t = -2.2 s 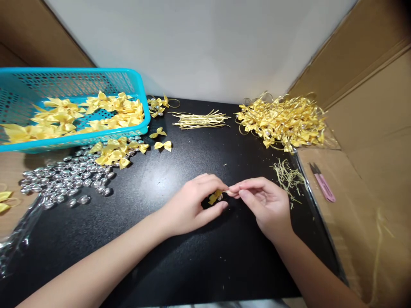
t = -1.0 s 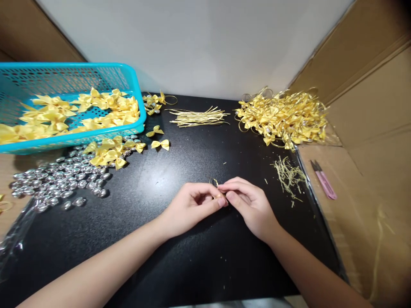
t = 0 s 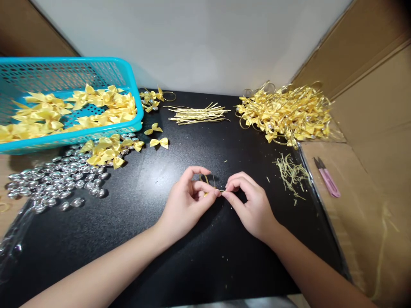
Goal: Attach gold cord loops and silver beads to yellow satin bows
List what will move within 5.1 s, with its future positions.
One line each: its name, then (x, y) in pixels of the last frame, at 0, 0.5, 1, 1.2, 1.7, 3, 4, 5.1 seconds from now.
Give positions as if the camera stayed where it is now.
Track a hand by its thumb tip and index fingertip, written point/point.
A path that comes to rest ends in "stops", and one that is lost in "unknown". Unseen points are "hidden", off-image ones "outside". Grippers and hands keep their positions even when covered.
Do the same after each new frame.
yellow satin bow with gold loop and silver bead: (209, 189) (214, 184) (218, 198) stops
left hand: (221, 190)/(210, 177) (220, 191)/(217, 192) (220, 191)/(218, 192) (217, 192)/(217, 195) (216, 194)/(221, 193) (214, 194)/(217, 200) (215, 194)/(219, 195) (212, 190)/(213, 189)
right hand: (225, 191)/(228, 196) (229, 187)/(230, 193) (229, 187)/(230, 192) (229, 187)/(230, 192) (228, 188)/(230, 193) (227, 188)/(230, 194) (225, 190)/(222, 195) (235, 186)/(232, 193)

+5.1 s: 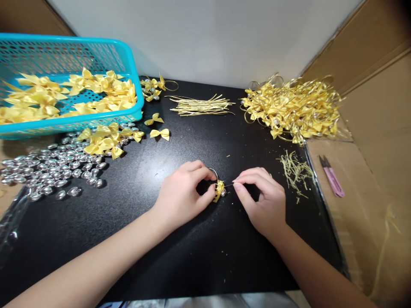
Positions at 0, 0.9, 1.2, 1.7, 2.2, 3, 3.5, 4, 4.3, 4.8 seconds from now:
yellow satin bow with gold loop and silver bead: (220, 190) (222, 193) (222, 196) (224, 200) (226, 201) (225, 205) (227, 208) (228, 211) stops
needle threaded with gold cord: (230, 184) (230, 180) (231, 182) (234, 184) (235, 183) (235, 182) (235, 182) stops
left hand: (213, 184)/(214, 184) (221, 187)/(223, 186) (221, 188)/(221, 188) (225, 192)/(218, 189) (223, 196)/(220, 192) (223, 200)/(220, 196) (225, 204)/(222, 200) (226, 209)/(222, 204) (225, 208)/(220, 204) (226, 207)/(223, 203)
right hand: (238, 181)/(234, 188) (237, 179)/(233, 181) (240, 173)/(242, 178) (238, 175)/(240, 177) (241, 172)/(242, 175) (247, 169)/(249, 171) (250, 170)/(252, 170) (250, 169)/(252, 171) (249, 169)/(252, 171) (255, 171)/(258, 173)

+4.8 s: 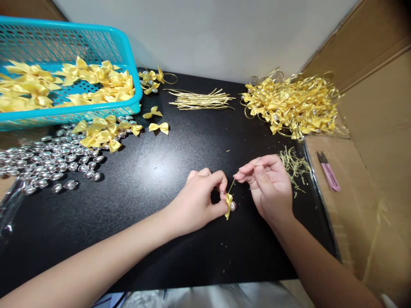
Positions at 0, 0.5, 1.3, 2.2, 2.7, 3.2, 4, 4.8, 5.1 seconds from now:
yellow satin bow with gold loop and silver bead: (229, 205) (234, 192) (236, 196) (228, 181) (228, 171) (226, 168) (227, 172) (232, 176) (232, 173)
pink thread snips: (328, 172) (328, 172) (328, 172) (328, 172) (328, 172) (329, 171) (247, 167) (246, 162) (246, 160)
needle threaded with gold cord: (238, 176) (243, 174) (247, 184) (247, 163) (223, 136) (213, 143) stops
left hand: (225, 201)/(223, 197) (220, 192)/(228, 188) (231, 192)/(228, 195) (227, 176)/(225, 180) (226, 166)/(222, 171) (223, 166)/(223, 168) (224, 164)/(223, 170) (226, 170)/(226, 173) (226, 168)/(225, 173)
right hand: (255, 165)/(258, 167) (262, 167)/(265, 169) (257, 172)/(258, 175) (264, 148)/(264, 150) (273, 137)/(277, 130) (326, 170)/(325, 174) (248, 169)/(251, 175) (245, 164)/(253, 172) (247, 164)/(254, 170)

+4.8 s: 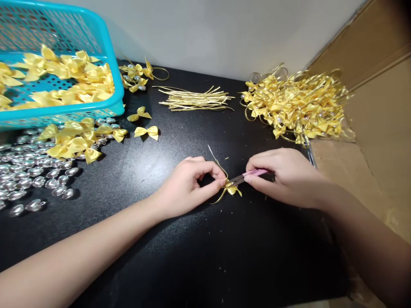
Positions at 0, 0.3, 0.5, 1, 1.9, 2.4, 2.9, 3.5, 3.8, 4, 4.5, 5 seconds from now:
yellow satin bow with gold loop and silver bead: (232, 188) (232, 185) (232, 185) (231, 189) (230, 192) (226, 191) (226, 191) (215, 199) (214, 178) stops
pink thread snips: (248, 175) (249, 174) (247, 175) (246, 177) (245, 178) (265, 151) (264, 151) (269, 153) stops
needle threaded with gold cord: (213, 154) (212, 154) (212, 154) (212, 154) (212, 154) (210, 153) (203, 154) stops
left hand: (224, 182)/(224, 185) (224, 181)/(223, 186) (224, 180)/(223, 186) (224, 181)/(224, 188) (225, 183)/(223, 190) (205, 150)/(200, 157) (208, 179)/(190, 190) (215, 181)/(208, 187) (210, 191)/(202, 190) (217, 183)/(202, 183) (208, 181)/(204, 192) (208, 182)/(200, 198)
right hand: (247, 176)/(255, 184) (248, 176)/(256, 182) (248, 175)/(255, 180) (245, 178)/(252, 183) (242, 177)/(252, 185) (264, 156)/(262, 153) (259, 152)/(259, 147) (221, 188)/(225, 196) (229, 177)/(224, 185) (228, 181)/(221, 184) (220, 183)/(222, 186) (218, 181)/(225, 188)

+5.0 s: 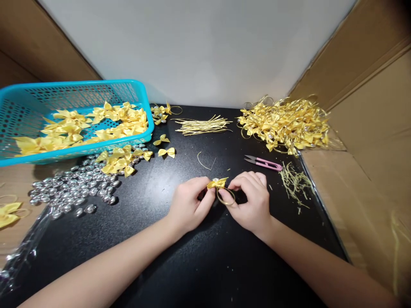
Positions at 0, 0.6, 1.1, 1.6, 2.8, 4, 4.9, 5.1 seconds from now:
yellow satin bow with gold loop and silver bead: (218, 184) (221, 183) (220, 186) (221, 190) (219, 193) (219, 187) stops
left hand: (214, 188)/(208, 201) (216, 184)/(214, 205) (217, 191)/(212, 205) (216, 193)/(209, 208) (224, 198)/(215, 205) (221, 192)/(214, 200) (221, 190)/(213, 201) (219, 185)/(214, 202)
right hand: (222, 187)/(228, 192) (227, 184)/(227, 194) (225, 191)/(227, 194) (220, 197)/(223, 198) (223, 198)/(225, 206) (224, 194)/(228, 205) (224, 192)/(229, 203) (226, 195)/(231, 205)

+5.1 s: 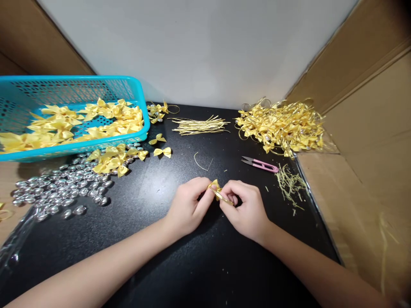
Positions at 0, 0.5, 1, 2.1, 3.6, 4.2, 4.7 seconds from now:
yellow satin bow with gold loop and silver bead: (215, 187) (213, 187) (219, 195) (219, 190) (219, 184) (217, 184) (222, 189)
left hand: (216, 187)/(210, 203) (211, 182)/(210, 201) (219, 191)/(213, 211) (217, 197)/(227, 187) (215, 188)/(213, 195) (207, 186)/(206, 197) (210, 185)/(216, 178)
right hand: (222, 197)/(228, 207) (219, 196)/(217, 205) (220, 194)/(217, 197) (223, 192)/(222, 197) (224, 186)/(225, 199) (231, 184)/(226, 198) (232, 181)/(233, 197)

